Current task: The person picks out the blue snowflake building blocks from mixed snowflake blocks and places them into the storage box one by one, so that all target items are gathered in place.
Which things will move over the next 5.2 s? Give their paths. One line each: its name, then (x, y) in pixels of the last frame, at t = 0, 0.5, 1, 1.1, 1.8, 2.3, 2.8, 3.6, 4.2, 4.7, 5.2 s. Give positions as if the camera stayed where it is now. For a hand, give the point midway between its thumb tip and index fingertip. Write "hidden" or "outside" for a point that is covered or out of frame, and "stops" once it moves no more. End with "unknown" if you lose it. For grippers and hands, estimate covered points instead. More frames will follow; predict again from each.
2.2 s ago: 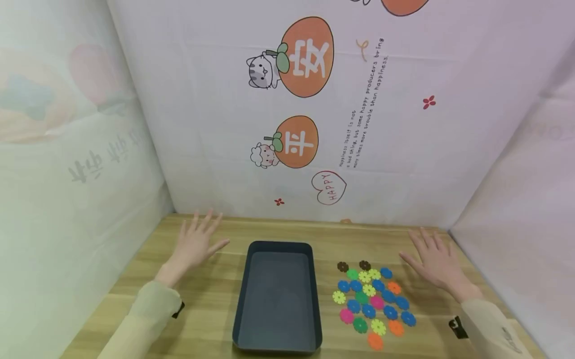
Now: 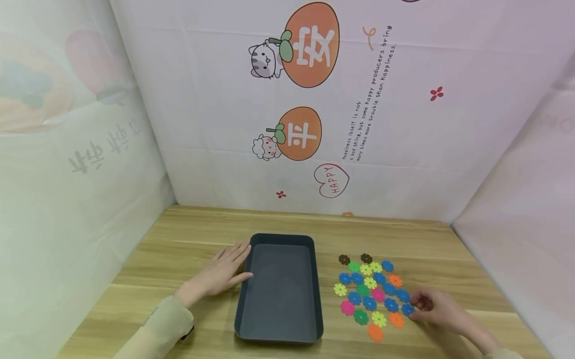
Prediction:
blue snowflake block: (408, 310) (408, 310) (409, 310) (409, 311) (369, 286) (324, 282) (287, 293) (260, 315) (259, 320) stops
right hand: (418, 311) (418, 312) (418, 311) (419, 310) (378, 285) (334, 280) (297, 292) (269, 312) (270, 315) (289, 296) (340, 281)

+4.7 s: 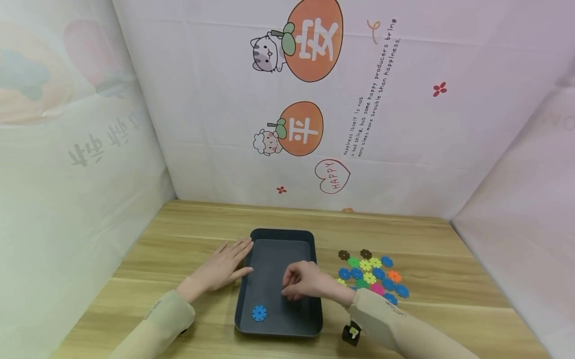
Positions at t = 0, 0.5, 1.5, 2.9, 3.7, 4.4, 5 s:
blue snowflake block: (402, 291) (402, 291) (402, 291) (402, 292) (361, 272) (309, 270) (278, 282)
right hand: (290, 291) (340, 276) (411, 286) (412, 290) (373, 271) (320, 267) (288, 278)

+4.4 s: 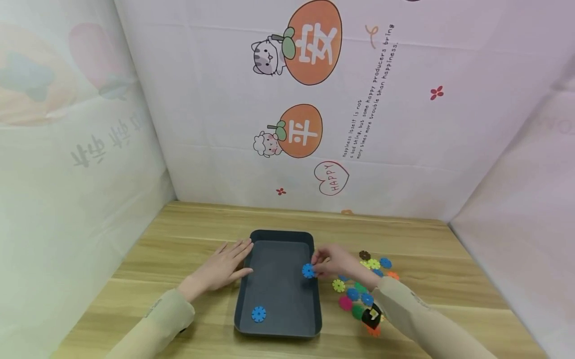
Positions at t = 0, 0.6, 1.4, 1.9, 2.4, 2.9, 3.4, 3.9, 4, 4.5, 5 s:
blue snowflake block: (308, 270) (278, 282) (260, 296) stops
right hand: (319, 268) (288, 279) (269, 292) (268, 293) (269, 294) (283, 282) (330, 263) (372, 254) (377, 254) (392, 258) (394, 262)

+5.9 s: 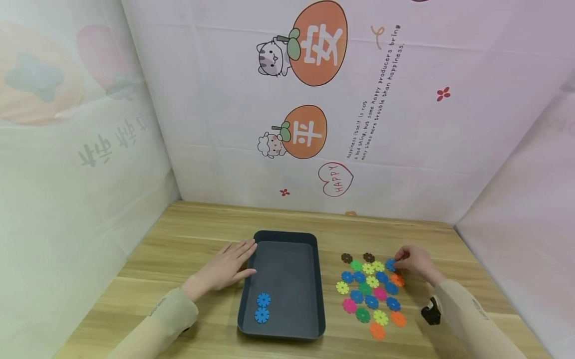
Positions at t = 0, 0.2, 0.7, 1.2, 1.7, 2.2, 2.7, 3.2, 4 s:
blue snowflake block: (391, 264) (391, 264) (380, 257) (350, 253) (322, 253) (293, 268) (272, 279) (265, 284) (264, 286)
right hand: (402, 263) (402, 262) (389, 256) (360, 252) (331, 252) (303, 265) (281, 276) (274, 280) (273, 281)

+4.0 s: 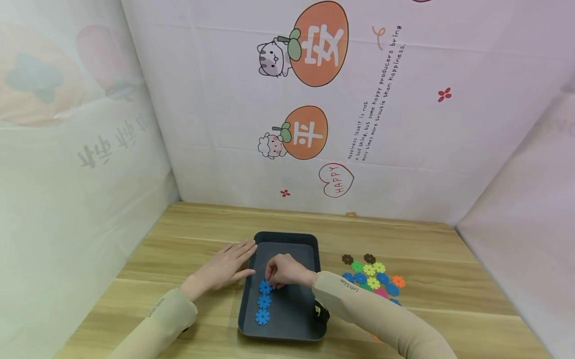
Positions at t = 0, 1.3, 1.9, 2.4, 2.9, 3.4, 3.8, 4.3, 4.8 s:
blue snowflake block: (394, 305) (394, 305) (394, 305) (394, 305) (393, 305) (392, 300) (365, 278) (325, 260) (288, 264)
right hand: (274, 282) (332, 258) (388, 284) (402, 304) (402, 306) (403, 297) (378, 277) (335, 258) (299, 262)

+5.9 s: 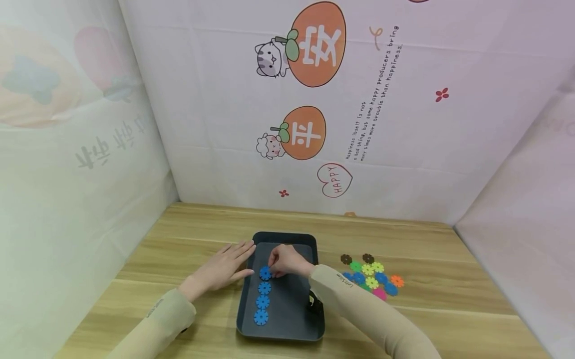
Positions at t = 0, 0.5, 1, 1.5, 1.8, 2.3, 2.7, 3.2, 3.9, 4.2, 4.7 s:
blue snowflake block: (391, 289) (391, 289) (391, 289) (391, 289) (391, 289) (391, 289) (389, 287) (388, 286) (389, 287) (390, 287) (382, 279)
right hand: (274, 271) (274, 272) (284, 266) (332, 259) (365, 270) (395, 283) (398, 290) (395, 289) (397, 289) (399, 290) (391, 276)

